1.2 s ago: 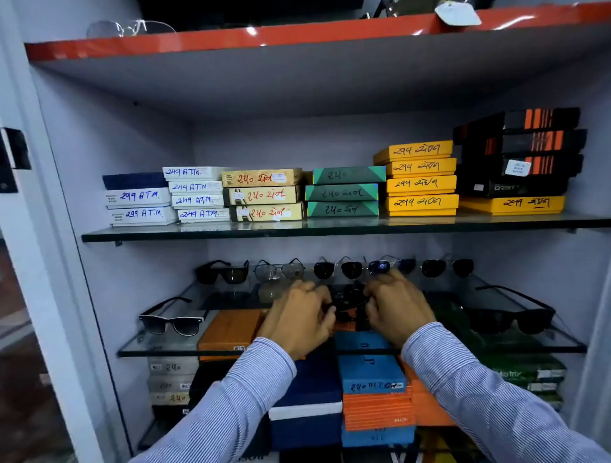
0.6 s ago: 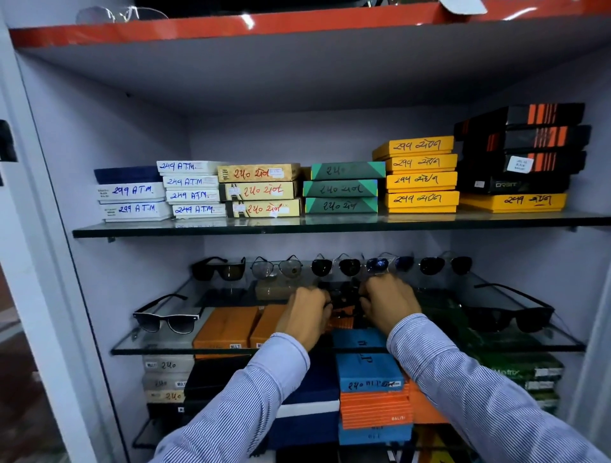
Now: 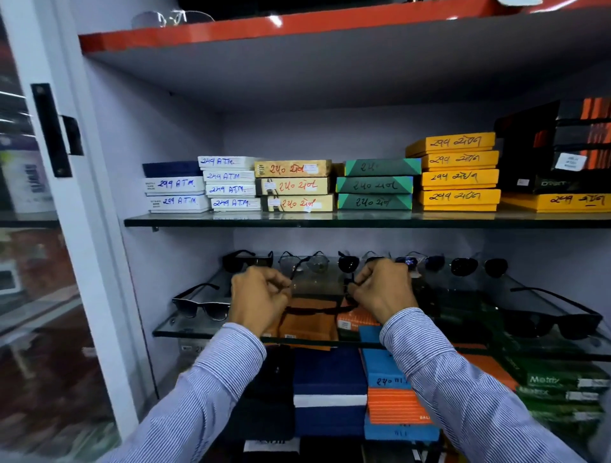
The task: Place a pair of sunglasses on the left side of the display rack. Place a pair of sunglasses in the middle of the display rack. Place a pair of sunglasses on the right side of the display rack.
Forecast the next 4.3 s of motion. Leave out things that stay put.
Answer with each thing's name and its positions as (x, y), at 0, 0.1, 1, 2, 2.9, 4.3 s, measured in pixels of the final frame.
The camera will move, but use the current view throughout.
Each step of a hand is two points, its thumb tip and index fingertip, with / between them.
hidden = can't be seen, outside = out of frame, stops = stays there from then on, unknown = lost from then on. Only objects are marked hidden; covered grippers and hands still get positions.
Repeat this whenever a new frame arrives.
black sunglasses with brownish lenses: (318, 307) (304, 307) (276, 310) stops
dark-framed sunglasses: hidden hidden hidden (373, 287) (367, 312) (393, 312)
left hand: (287, 291)/(292, 286) (273, 291)/(278, 288) (253, 290)/(254, 290) (353, 286)/(355, 281) (331, 295)/(335, 293) (413, 266)/(413, 264)
right hand: (351, 290)/(356, 289) (341, 288)/(340, 288) (305, 294)/(313, 288) (391, 285)/(383, 276) (390, 292)/(400, 286) (470, 273)/(466, 265)

